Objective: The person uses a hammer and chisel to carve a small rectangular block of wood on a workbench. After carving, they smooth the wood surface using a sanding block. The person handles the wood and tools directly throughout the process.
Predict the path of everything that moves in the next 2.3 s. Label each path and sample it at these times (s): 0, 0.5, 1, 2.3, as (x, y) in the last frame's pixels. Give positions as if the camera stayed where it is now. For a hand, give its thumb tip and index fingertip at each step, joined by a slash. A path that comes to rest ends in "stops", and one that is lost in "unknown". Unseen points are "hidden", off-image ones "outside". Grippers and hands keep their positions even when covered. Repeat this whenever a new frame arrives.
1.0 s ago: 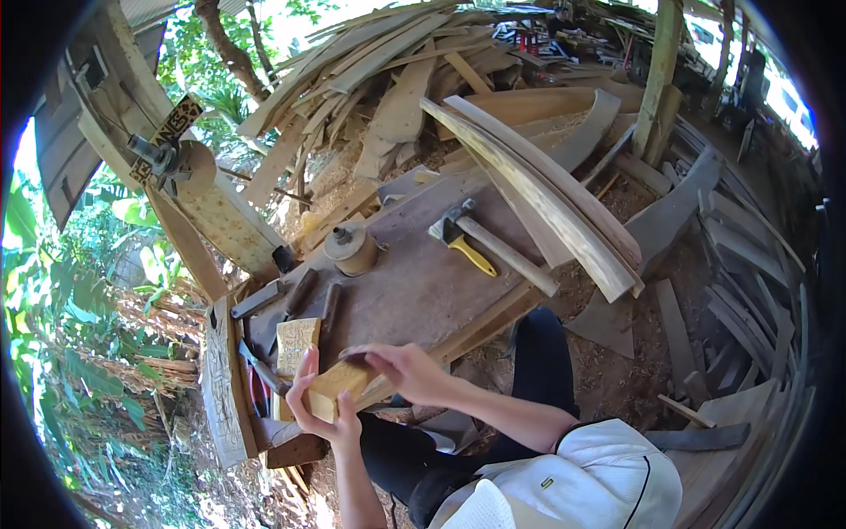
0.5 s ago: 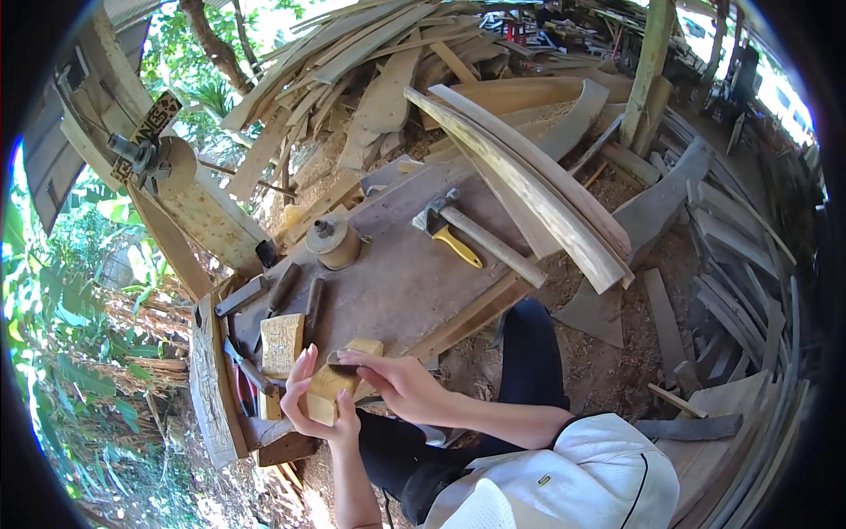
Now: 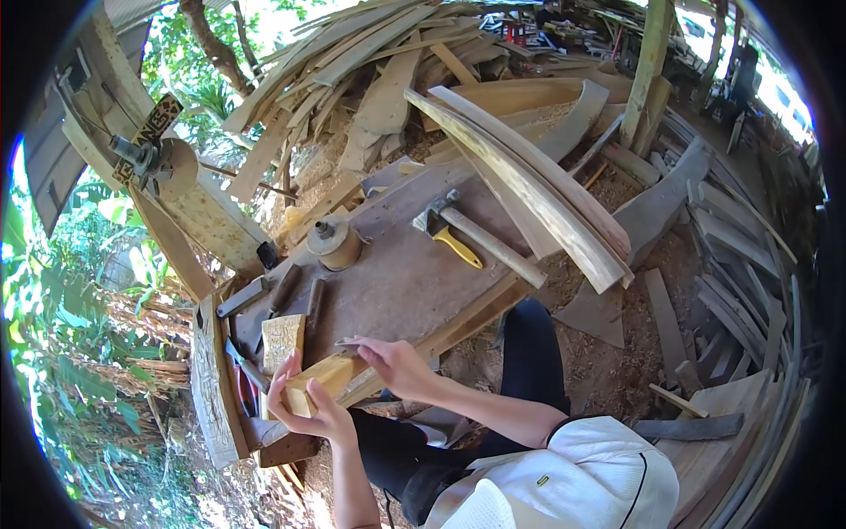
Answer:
small rectangular wood block: (325, 381) (321, 378) (322, 381) (305, 350)
dark piece of sandpaper: (350, 345) (344, 349) (339, 354) (321, 334)
left hand: (307, 381)/(284, 381) (302, 371)/(279, 370) (304, 375)/(281, 374) (309, 344)/(288, 326)
right hand: (358, 359)/(343, 344) (359, 354)/(345, 340) (359, 358)/(345, 343) (348, 357)/(328, 331)

